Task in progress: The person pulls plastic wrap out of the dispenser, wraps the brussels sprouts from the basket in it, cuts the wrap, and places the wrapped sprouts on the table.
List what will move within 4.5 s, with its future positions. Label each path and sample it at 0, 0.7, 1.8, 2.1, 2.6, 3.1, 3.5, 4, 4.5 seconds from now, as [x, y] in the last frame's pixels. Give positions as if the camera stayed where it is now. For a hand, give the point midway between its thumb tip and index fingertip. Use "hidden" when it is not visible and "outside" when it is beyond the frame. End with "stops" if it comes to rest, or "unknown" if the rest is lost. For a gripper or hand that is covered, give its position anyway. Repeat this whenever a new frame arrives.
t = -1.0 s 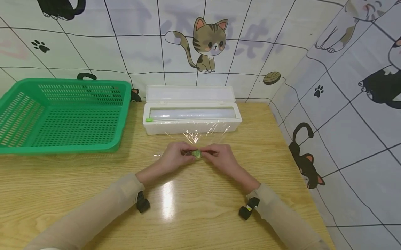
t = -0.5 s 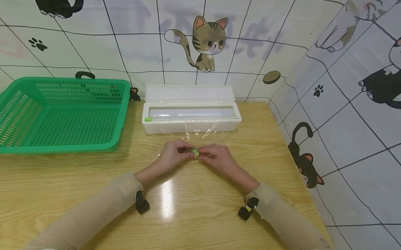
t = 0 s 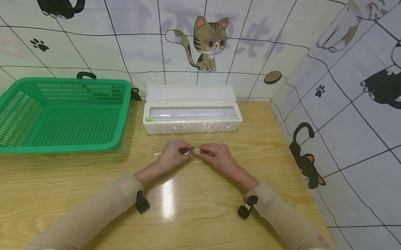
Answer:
sheet of clear plastic wrap: [195, 140] [195, 140] [196, 137] [197, 137] [195, 136] [195, 137] [194, 137] [181, 141] [181, 141]
left hand: [196, 153] [195, 150] [197, 144] [198, 144] [198, 142] [195, 142] [194, 144] [171, 129] [152, 127]
right hand: [200, 152] [200, 151] [200, 143] [200, 142] [200, 144] [200, 143] [200, 143] [199, 141] [188, 126]

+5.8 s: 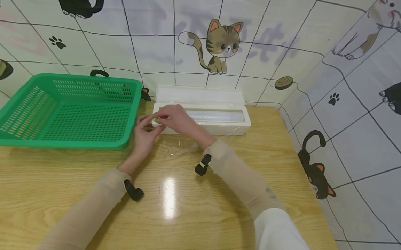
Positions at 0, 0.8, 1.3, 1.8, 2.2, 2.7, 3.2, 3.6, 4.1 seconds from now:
green slide cutter: [157, 119] hidden hidden hidden hidden hidden hidden [246, 121] [247, 121]
right hand: [157, 119] [159, 121] [161, 121] [180, 122] [193, 122] [207, 123] [242, 123] [251, 123] [241, 125]

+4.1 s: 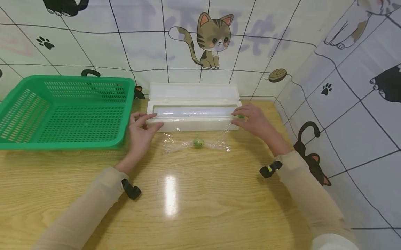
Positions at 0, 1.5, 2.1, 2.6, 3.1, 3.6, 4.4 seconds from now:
left hand: [162, 119] [161, 128] [162, 129] [161, 137] [161, 143] [160, 146] [164, 146]
right hand: [235, 120] [236, 120] [235, 122] [238, 128] [240, 142] [239, 150] [235, 148]

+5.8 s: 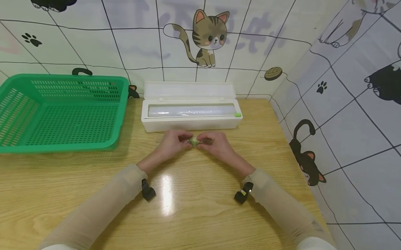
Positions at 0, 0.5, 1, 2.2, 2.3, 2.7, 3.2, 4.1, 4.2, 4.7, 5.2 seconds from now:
brussels sprout: [194, 142] [194, 141] [194, 142] [194, 152] [195, 153] [192, 161] [191, 167] stops
sheet of clear plastic wrap: [194, 142] [194, 141] [194, 142] [194, 152] [195, 153] [192, 161] [191, 167] stops
left hand: [195, 141] [193, 141] [191, 144] [191, 151] [191, 152] [191, 155] [192, 160] [184, 145] [183, 147] [189, 160] [191, 158]
right hand: [199, 143] [201, 142] [201, 144] [203, 157] [203, 159] [199, 169] [194, 178] [197, 172] [198, 169] [197, 158] [195, 160]

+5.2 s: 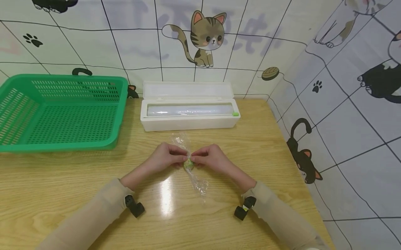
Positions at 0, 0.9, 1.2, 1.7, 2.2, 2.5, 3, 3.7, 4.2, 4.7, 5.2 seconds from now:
sheet of clear plastic wrap: [190, 167] [192, 167] [192, 168] [193, 167] [194, 167] [193, 168] [193, 169] [195, 170] [197, 172] [198, 175] [196, 176]
right hand: [193, 158] [193, 157] [193, 158] [192, 161] [193, 160] [192, 159] [193, 160] [194, 159] [194, 158] [195, 161] [196, 166]

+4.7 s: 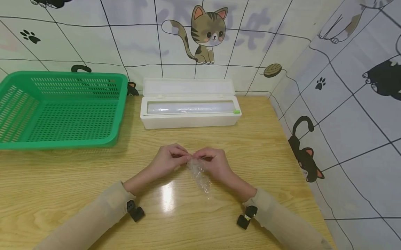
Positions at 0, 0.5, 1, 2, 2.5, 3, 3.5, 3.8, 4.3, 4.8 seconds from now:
sheet of clear plastic wrap: [198, 173] [197, 174] [197, 175] [195, 171] [193, 171] [192, 165] [192, 162] [191, 160] stops
right hand: [196, 160] [197, 164] [197, 169] [198, 167] [195, 166] [194, 166] [196, 164] [195, 163] [196, 159] [196, 159]

